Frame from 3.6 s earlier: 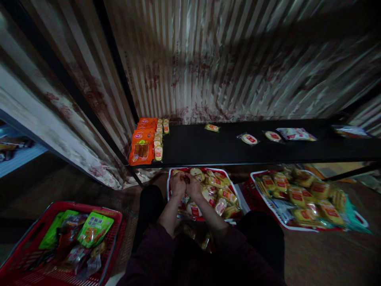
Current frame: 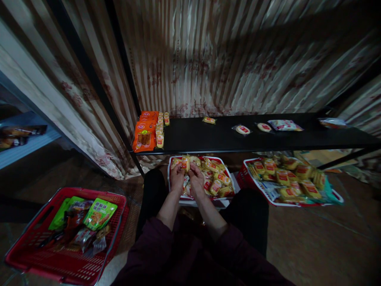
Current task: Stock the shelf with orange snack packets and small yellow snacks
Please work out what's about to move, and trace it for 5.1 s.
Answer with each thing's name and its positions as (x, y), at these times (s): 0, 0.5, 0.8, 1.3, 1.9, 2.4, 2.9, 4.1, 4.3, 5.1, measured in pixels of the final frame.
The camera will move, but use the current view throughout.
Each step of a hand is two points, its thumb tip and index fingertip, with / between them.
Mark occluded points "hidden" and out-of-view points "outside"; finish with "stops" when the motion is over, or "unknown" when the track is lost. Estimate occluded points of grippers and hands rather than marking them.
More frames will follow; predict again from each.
small yellow snack packet with red label: (186, 164) (182, 165) (183, 164) (182, 165) (183, 166) (182, 166) (185, 168) (188, 165) (188, 165) (185, 155)
right hand: (189, 170)/(189, 163) (188, 171)/(186, 165) (190, 171)/(187, 166) (189, 172)/(186, 167) (189, 173)/(185, 167) (185, 172)/(183, 167) (190, 174)/(188, 165) (189, 170)/(192, 165) (191, 170)/(192, 166) (188, 160)/(187, 156)

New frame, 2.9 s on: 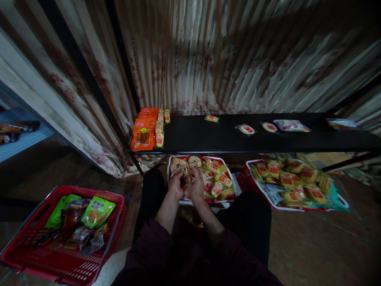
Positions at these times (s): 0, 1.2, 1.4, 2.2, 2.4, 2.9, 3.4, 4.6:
small yellow snack packet with red label: (186, 169) (189, 166) (188, 166) (186, 155) (184, 150) (181, 140) (176, 130) (170, 119)
left hand: (184, 172)/(183, 169) (186, 173)/(186, 166) (187, 173)/(185, 166) (183, 163)/(183, 158) (180, 159)/(181, 153) (176, 149)/(178, 143) (173, 139)/(174, 133) (172, 122)/(172, 120)
right hand: (190, 176)/(189, 166) (190, 171)/(193, 167) (191, 171)/(193, 167) (189, 161)/(188, 157) (188, 156)/(187, 152) (183, 145)/(183, 143) (179, 135)/(179, 134) (172, 125)/(172, 123)

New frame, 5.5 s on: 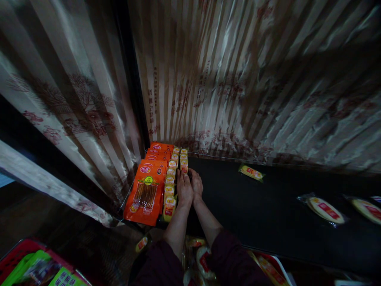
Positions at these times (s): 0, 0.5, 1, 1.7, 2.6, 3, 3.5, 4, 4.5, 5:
left hand: (185, 176)/(184, 170) (185, 175)/(185, 170) (186, 177)/(184, 171) (199, 209)/(200, 201) outside outside outside outside outside outside
right hand: (186, 176)/(186, 171) (186, 175)/(186, 169) (187, 177)/(187, 170) (202, 209)/(195, 198) outside outside outside outside outside outside

